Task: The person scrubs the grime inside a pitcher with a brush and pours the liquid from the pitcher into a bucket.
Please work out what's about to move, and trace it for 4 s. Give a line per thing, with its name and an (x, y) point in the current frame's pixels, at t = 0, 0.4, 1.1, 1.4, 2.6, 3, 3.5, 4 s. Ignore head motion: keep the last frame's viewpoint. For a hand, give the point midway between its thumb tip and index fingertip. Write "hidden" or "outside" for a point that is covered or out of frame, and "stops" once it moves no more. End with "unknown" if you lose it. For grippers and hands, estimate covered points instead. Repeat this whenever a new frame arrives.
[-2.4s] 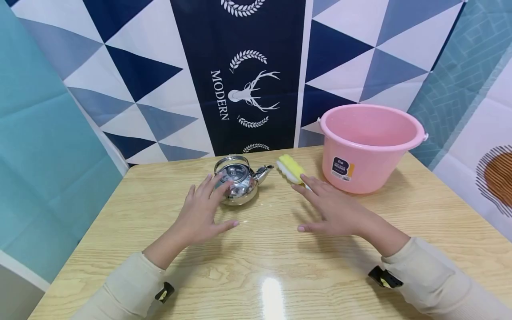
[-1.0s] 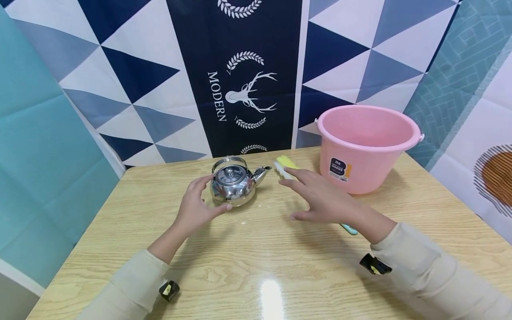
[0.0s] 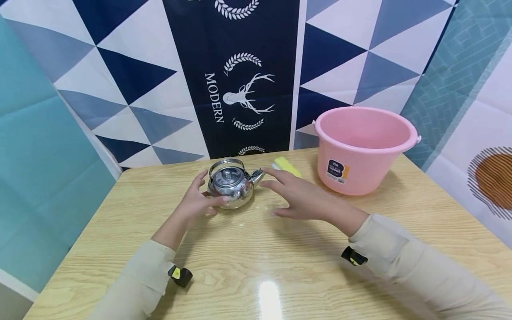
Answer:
right hand: (274, 199) (269, 196) (266, 191) (262, 191) (241, 180) (233, 181) (234, 179) (234, 177)

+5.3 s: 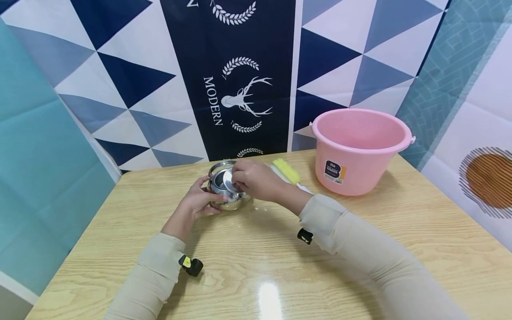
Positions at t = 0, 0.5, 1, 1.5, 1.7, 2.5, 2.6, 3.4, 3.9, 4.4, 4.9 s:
round steel teapot lid: (234, 182) (245, 192) (253, 204) (261, 212) (264, 215) (265, 225) (265, 226) (268, 229) stops
right hand: (243, 182) (257, 194) (265, 205) (272, 214) (274, 216) (274, 226) (274, 226) (276, 229) (275, 229) (271, 221) (263, 211)

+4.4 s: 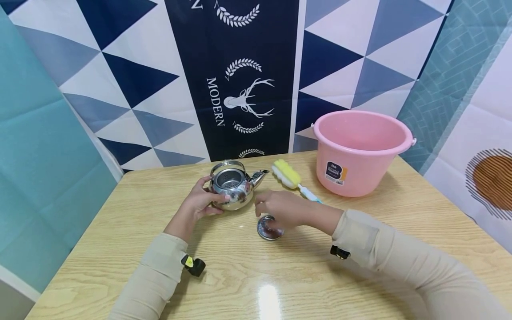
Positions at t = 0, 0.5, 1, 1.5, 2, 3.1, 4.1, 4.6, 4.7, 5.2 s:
perforated steel tea strainer: (229, 180) (229, 180) (229, 180) (229, 180) (229, 180) (225, 178) (225, 175) (225, 168) (226, 166) (231, 163)
right hand: (272, 221) (264, 211) (256, 199) (246, 188) (239, 186) (238, 190) (237, 185) (239, 178) (240, 175) (247, 173)

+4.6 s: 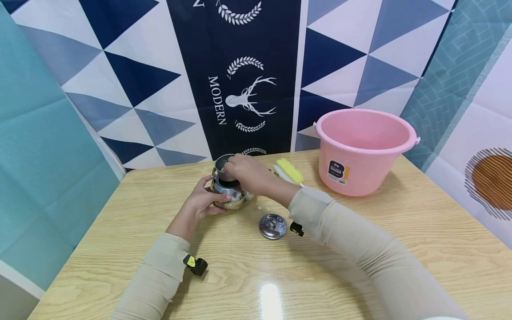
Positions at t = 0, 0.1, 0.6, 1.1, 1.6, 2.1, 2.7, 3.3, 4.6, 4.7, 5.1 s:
perforated steel tea strainer: (228, 168) (229, 166) (233, 163) (241, 166) (254, 169) (267, 179) (276, 191) (280, 199) stops
right hand: (242, 178) (242, 175) (249, 173) (256, 175) (269, 178) (281, 189) (290, 198) (293, 204) (298, 203) (297, 202) (303, 198)

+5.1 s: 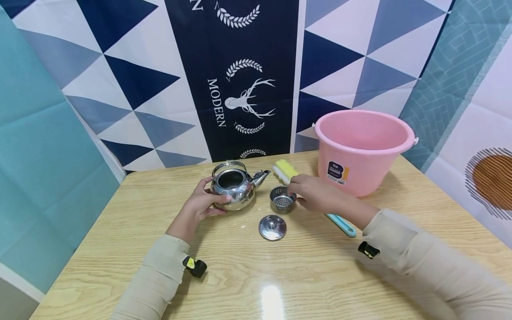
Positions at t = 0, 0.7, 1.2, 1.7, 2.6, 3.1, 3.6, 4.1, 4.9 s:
yellow sponge brush with teal handle: (313, 197) (313, 197) (316, 195) (310, 201) (308, 181) (309, 154) (305, 134) (285, 133) (257, 127)
right hand: (302, 199) (321, 201) (327, 199) (320, 207) (315, 183) (315, 151) (311, 124) (290, 109) (270, 107)

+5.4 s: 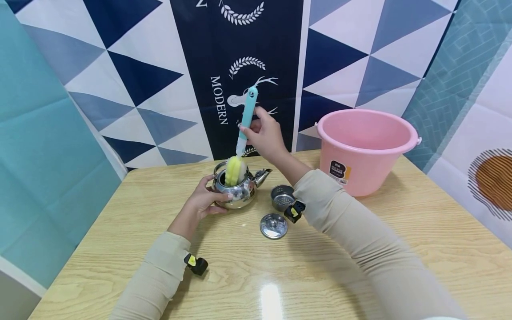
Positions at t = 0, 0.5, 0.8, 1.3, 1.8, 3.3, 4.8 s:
yellow sponge brush with teal handle: (243, 137) (234, 149) (233, 151) stops
right hand: (250, 122) (238, 135) stops

